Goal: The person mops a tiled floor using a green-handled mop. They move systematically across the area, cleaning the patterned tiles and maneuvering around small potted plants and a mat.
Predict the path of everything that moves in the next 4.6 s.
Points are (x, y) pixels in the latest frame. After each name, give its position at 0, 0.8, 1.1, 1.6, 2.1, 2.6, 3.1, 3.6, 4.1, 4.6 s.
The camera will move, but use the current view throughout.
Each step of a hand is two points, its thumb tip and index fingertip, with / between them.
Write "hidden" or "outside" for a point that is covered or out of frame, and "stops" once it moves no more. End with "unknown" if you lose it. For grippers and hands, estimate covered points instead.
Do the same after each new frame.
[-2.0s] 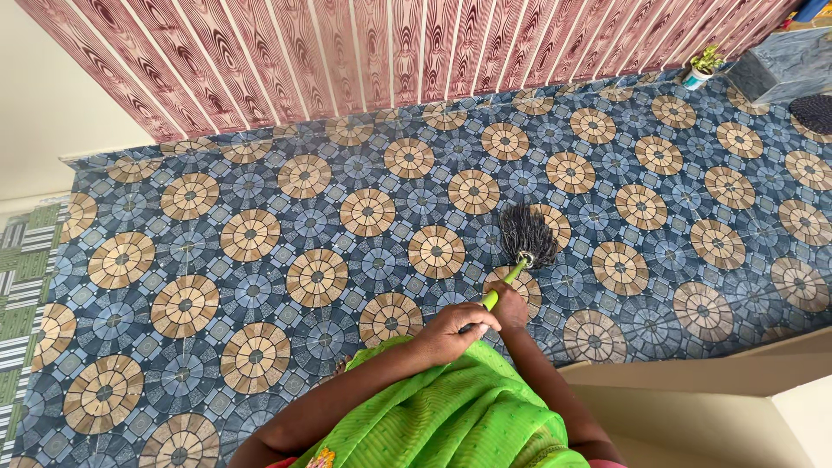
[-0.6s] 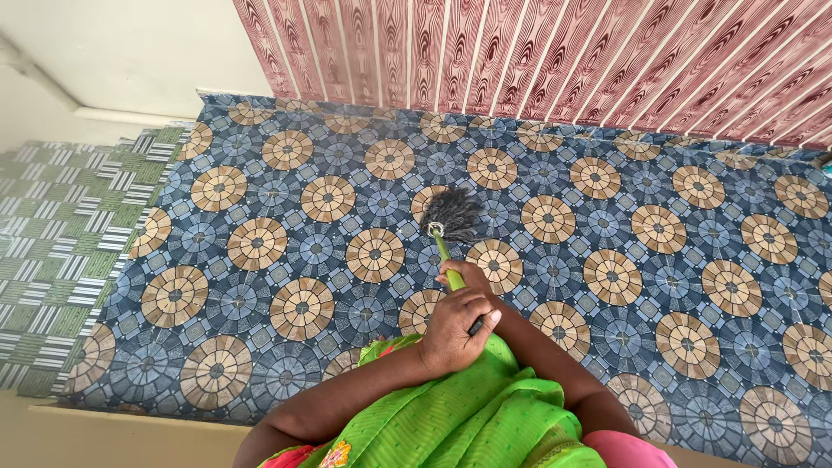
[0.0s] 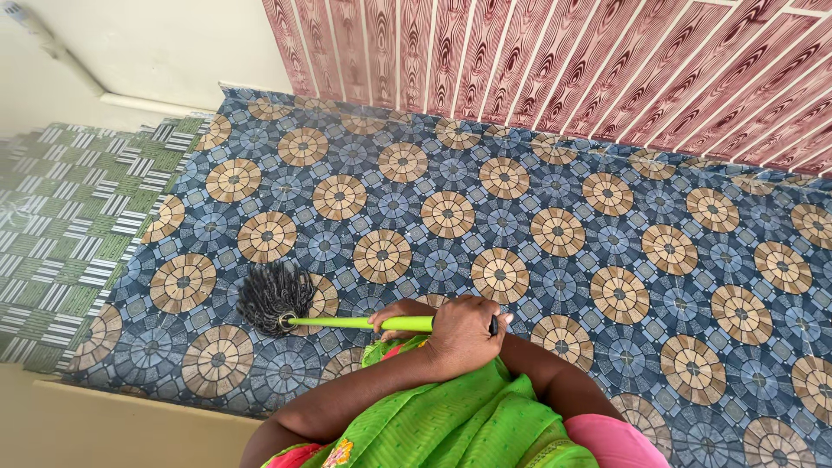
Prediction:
green-handled string mop: (331, 322) (412, 265) (493, 257) (592, 341) (582, 379) (527, 285) (388, 246) (305, 356) (332, 297) (484, 233)
left hand: (506, 320)/(492, 320) (541, 351)/(529, 345) (544, 358)/(534, 348) (537, 328)/(541, 331) (490, 271)/(496, 289) (458, 273)/(464, 283) (487, 305)/(471, 308) (484, 296)/(466, 303) (494, 312)/(479, 308) (497, 325)/(509, 315)
right hand: (388, 341)/(380, 328) (437, 305)/(437, 290) (490, 297)/(494, 282) (543, 335)/(546, 329) (513, 336)/(525, 333) (478, 291)/(475, 281) (407, 282)/(407, 263) (372, 352)/(360, 343) (379, 317)/(374, 302) (490, 259)/(483, 258)

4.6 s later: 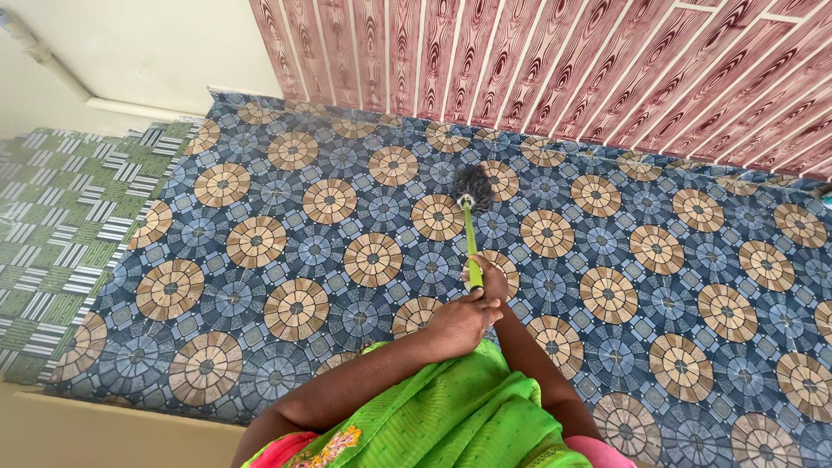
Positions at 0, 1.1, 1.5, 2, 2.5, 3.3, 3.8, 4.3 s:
green-handled string mop: (471, 235) (595, 318) (518, 214) (333, 150) (198, 262) (355, 239) (523, 249) (584, 357)
left hand: (484, 327)/(495, 316) (525, 266)/(514, 264) (462, 230)/(456, 230) (351, 218)/(340, 222) (313, 233)/(307, 229) (470, 271)/(461, 265) (522, 333)/(520, 327) (502, 296)/(505, 305)
right hand: (478, 261)/(471, 260) (543, 293)/(550, 289) (483, 233)/(484, 227) (339, 206)/(334, 195) (260, 298)/(248, 289) (386, 270)/(379, 253) (500, 283)/(502, 273) (517, 333)/(530, 327)

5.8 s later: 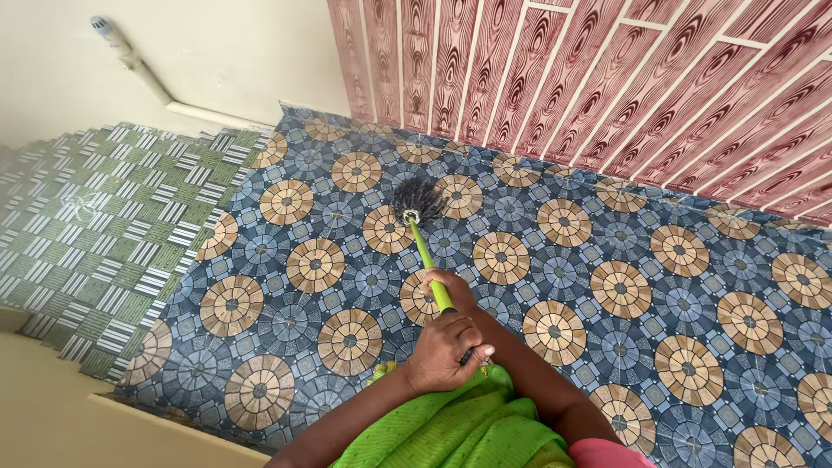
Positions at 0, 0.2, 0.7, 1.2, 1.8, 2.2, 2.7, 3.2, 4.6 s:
green-handled string mop: (422, 248) (354, 264) (316, 258) (396, 150) (510, 122) (487, 145) (316, 52) (229, 51) (582, 140)
left hand: (492, 349)/(474, 346) (473, 337)/(452, 336) (441, 238)/(427, 245) (515, 170)/(500, 171) (515, 150)/(503, 151) (423, 102)/(424, 108) (239, 13)/(238, 21) (260, 39)/(248, 36) (543, 161)/(541, 152)
right hand: (425, 289)/(425, 283) (380, 309)/(380, 292) (355, 282)/(344, 270) (420, 197)/(416, 185) (498, 177)/(500, 168) (461, 180)/(464, 177) (308, 119)/(311, 114) (250, 115)/(250, 113) (543, 186)/(547, 182)

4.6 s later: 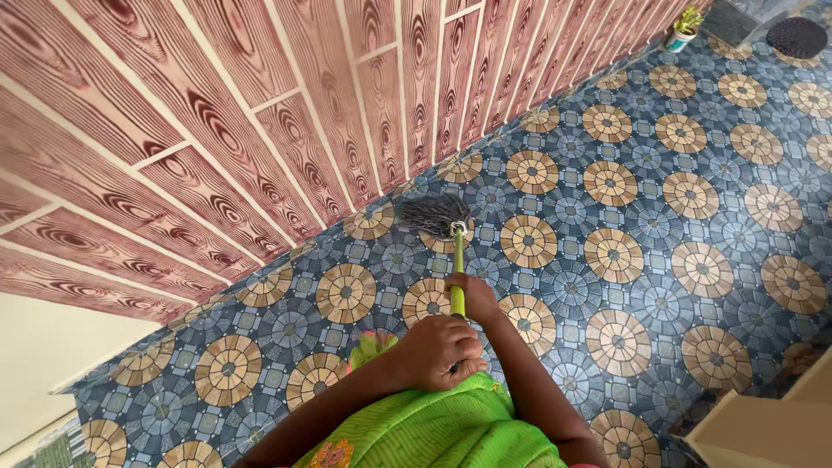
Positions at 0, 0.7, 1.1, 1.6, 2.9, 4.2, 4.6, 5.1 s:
green-handled string mop: (459, 255) (563, 309) (551, 297) (594, 156) (707, 116) (699, 128) (791, 68) (774, 15)
left hand: (483, 369)/(469, 357) (510, 172)/(508, 194) (539, 174)/(525, 189) (546, 126)/(536, 132) (688, 138)/(676, 131) (732, 34)/(712, 42) (786, 18)/(778, 21) outside/(830, 38)
right hand: (449, 296)/(449, 289) (515, 278)/(525, 283) (524, 273)/(530, 279) (540, 197)/(544, 193) (649, 166)/(655, 164) (662, 140)/(667, 151) (721, 117)/(726, 118) (726, 76)/(728, 72)

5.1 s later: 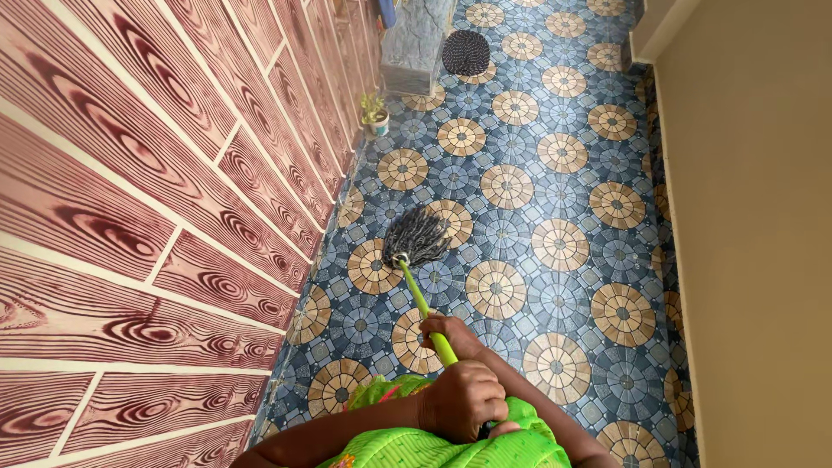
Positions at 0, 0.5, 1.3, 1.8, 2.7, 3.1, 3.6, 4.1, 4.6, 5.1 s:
green-handled string mop: (416, 294) (389, 313) (536, 196) (577, 318) (621, 151) (590, 72) (542, 16) outside (599, 10) (582, 38)
left hand: (515, 432)/(493, 415) (549, 375)/(529, 369) (508, 268)/(498, 260) (514, 250)/(523, 258) (574, 104)/(575, 107) (615, 89)/(606, 88) (635, 51)/(622, 53) (580, 19)/(580, 16) outside outside
right hand: (426, 342)/(424, 336) (416, 345)/(411, 335) (515, 242)/(514, 238) (542, 307)/(549, 307) (572, 188)/(570, 186) (560, 134)/(559, 130) (545, 47)/(545, 43) (534, 42)/(529, 52) (569, 67)/(574, 65) (566, 78)/(573, 82)

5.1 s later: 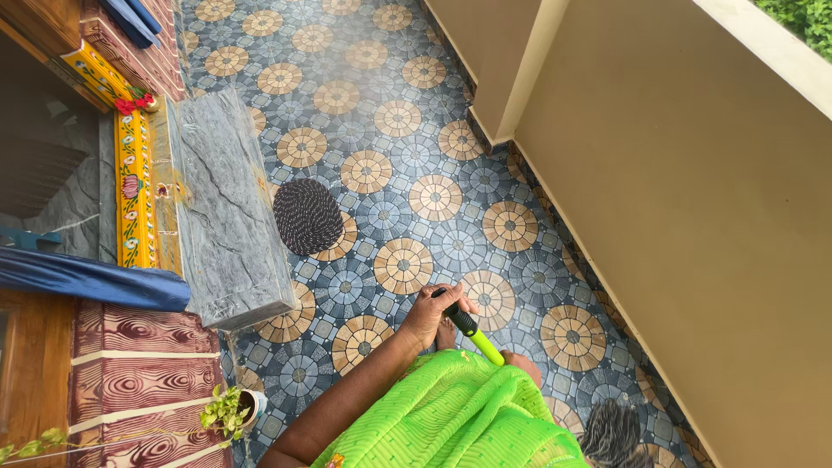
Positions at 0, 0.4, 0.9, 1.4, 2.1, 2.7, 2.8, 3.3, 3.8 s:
green-handled string mop: (494, 355) (496, 255) (481, 143) (403, 111) (403, 50) outside outside outside outside
left hand: (460, 287)/(463, 309) (477, 190)/(477, 204) (487, 181)/(476, 180) (474, 136)/(459, 137) (382, 59)/(384, 58) outside outside outside outside
right hand: (489, 369)/(498, 363) (488, 276)/(496, 273) (445, 195)/(453, 194) (415, 145)/(404, 146) (400, 108)/(398, 107) (383, 52)/(388, 49) (390, 38)/(395, 36) (392, 10)/(393, 8) (353, 10)/(352, 12)

